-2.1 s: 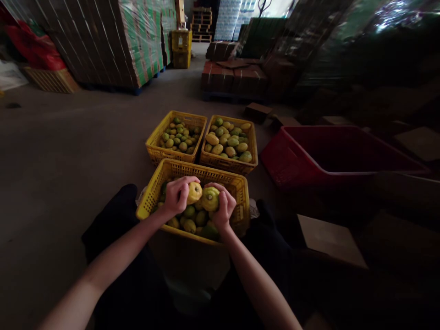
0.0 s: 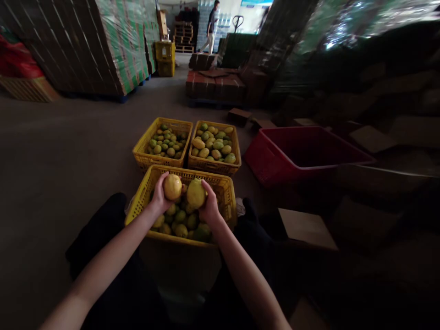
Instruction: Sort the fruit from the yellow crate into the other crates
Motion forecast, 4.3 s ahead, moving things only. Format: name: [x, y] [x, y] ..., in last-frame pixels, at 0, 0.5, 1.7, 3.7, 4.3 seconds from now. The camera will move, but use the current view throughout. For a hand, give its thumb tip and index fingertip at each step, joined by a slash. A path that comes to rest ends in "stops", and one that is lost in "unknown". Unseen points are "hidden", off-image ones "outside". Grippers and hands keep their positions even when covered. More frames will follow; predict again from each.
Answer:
small yellow lemon: [173, 186] [173, 184] [163, 178] [181, 193] [179, 195]
large green-yellow lemon: [196, 193] [198, 193] [205, 193] [200, 198] [198, 200]
left hand: [168, 173]/[177, 175] [166, 176]/[171, 174] [155, 171]/[162, 167] [178, 179]/[187, 187] [178, 178]/[182, 185]
right hand: [201, 179]/[195, 183] [205, 180]/[199, 183] [210, 183]/[204, 183] [206, 188]/[202, 188] [203, 189]/[199, 193]

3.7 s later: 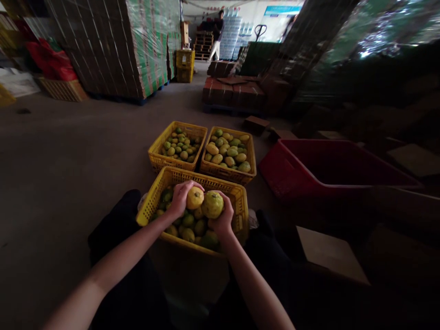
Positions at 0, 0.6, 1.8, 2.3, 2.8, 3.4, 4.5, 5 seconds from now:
small yellow lemon: [195, 197] [193, 199] [188, 192] [183, 187] [183, 185] [182, 186] [192, 200] [185, 191]
left hand: [192, 183]/[200, 192] [192, 182]/[197, 189] [182, 180]/[190, 182] [176, 179]/[185, 176] [175, 177]/[180, 177] [175, 177]/[185, 172] [194, 185]/[203, 184] [185, 177]/[195, 175]

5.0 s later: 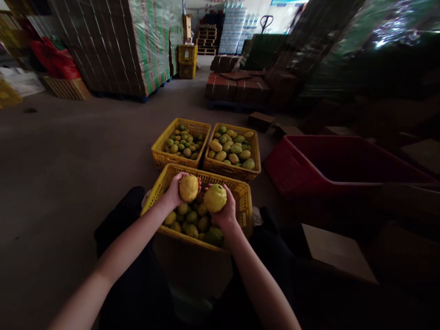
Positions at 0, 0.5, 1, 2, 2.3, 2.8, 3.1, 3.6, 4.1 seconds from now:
small yellow lemon: [189, 188] [186, 184] [186, 185] [187, 185] [187, 185] [183, 182] [192, 177] [199, 179] [195, 174]
large green-yellow lemon: [215, 198] [212, 195] [212, 196] [210, 196] [208, 197] [206, 193] [208, 188] [216, 185] [215, 185]
left hand: [188, 174]/[199, 172] [184, 172]/[192, 173] [185, 172]/[194, 174] [186, 172]/[195, 173] [187, 172]/[197, 169] [176, 173]/[184, 171] [197, 171]/[193, 169] [206, 191]/[203, 169] [197, 177]/[193, 165]
right hand: [221, 185]/[213, 185] [217, 186]/[211, 186] [217, 184]/[209, 186] [215, 184]/[207, 188] [212, 185]/[205, 188] [207, 189]/[206, 184] [202, 194]/[212, 181] [208, 191]/[221, 177] [210, 190]/[222, 178]

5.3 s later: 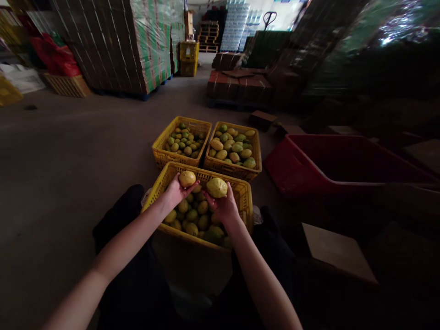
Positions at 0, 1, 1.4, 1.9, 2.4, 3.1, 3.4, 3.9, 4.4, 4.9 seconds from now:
small yellow lemon: [187, 179] [203, 191] [201, 195] [202, 195] [201, 198] [201, 197] [201, 197] [202, 194] [200, 191] [193, 183]
large green-yellow lemon: [217, 188] [218, 197] [219, 202] [219, 202] [221, 207] [220, 205] [220, 205] [222, 200] [216, 198] [215, 191]
left hand: [181, 173]/[190, 172] [201, 178]/[209, 181] [199, 182]/[206, 188] [200, 182]/[208, 190] [201, 192]/[206, 192] [197, 190]/[208, 191] [196, 189]/[207, 191] [194, 180]/[207, 187] [197, 182]/[203, 185] [188, 172]/[194, 175]

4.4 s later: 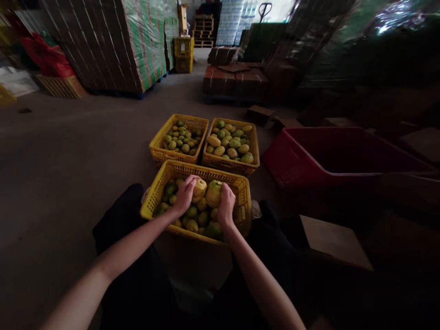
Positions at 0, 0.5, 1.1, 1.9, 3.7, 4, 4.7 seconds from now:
small yellow lemon: [198, 188] [191, 180] [193, 177] [199, 170] [191, 185] [190, 187] [190, 179]
large green-yellow lemon: [214, 193] [213, 187] [212, 185] [218, 175] [216, 191] [216, 194] [222, 184]
left hand: [194, 179]/[200, 182] [186, 170]/[191, 172] [188, 165]/[199, 174] [202, 181]/[200, 161] [190, 171]/[200, 171] [191, 171]/[196, 179] [186, 168]/[195, 161]
right hand: [224, 183]/[217, 189] [219, 176]/[213, 179] [220, 174]/[212, 180] [210, 184]/[223, 170] [225, 175]/[213, 179] [224, 182]/[215, 184] [231, 178]/[224, 172]

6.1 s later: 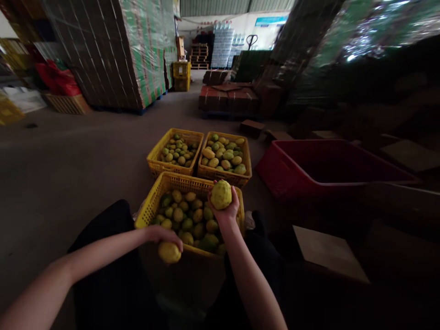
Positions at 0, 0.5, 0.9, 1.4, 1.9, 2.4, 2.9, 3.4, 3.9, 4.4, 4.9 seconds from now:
small yellow lemon: hidden [169, 152] [173, 160] stops
large green-yellow lemon: [221, 194] [213, 195] [204, 222] [222, 183] [216, 148] stops
bumpy yellow-green lemon: hidden hidden hidden hidden hidden [197, 215] [197, 215] [197, 209] [241, 218] [247, 215] [249, 204]
dull yellow lemon: hidden hidden hidden [225, 251] [225, 251] [225, 251] [225, 251] [225, 251] [225, 251] [225, 251] [221, 234]
right hand: [230, 186]/[223, 180] [220, 185]/[215, 184] [202, 209]/[197, 213] [221, 173]/[215, 174] [217, 192]/[216, 192] [201, 225]/[196, 218] [188, 214]/[186, 215] [194, 214]/[193, 207] [246, 199]/[226, 201] [253, 196]/[238, 199] [258, 186]/[243, 190]

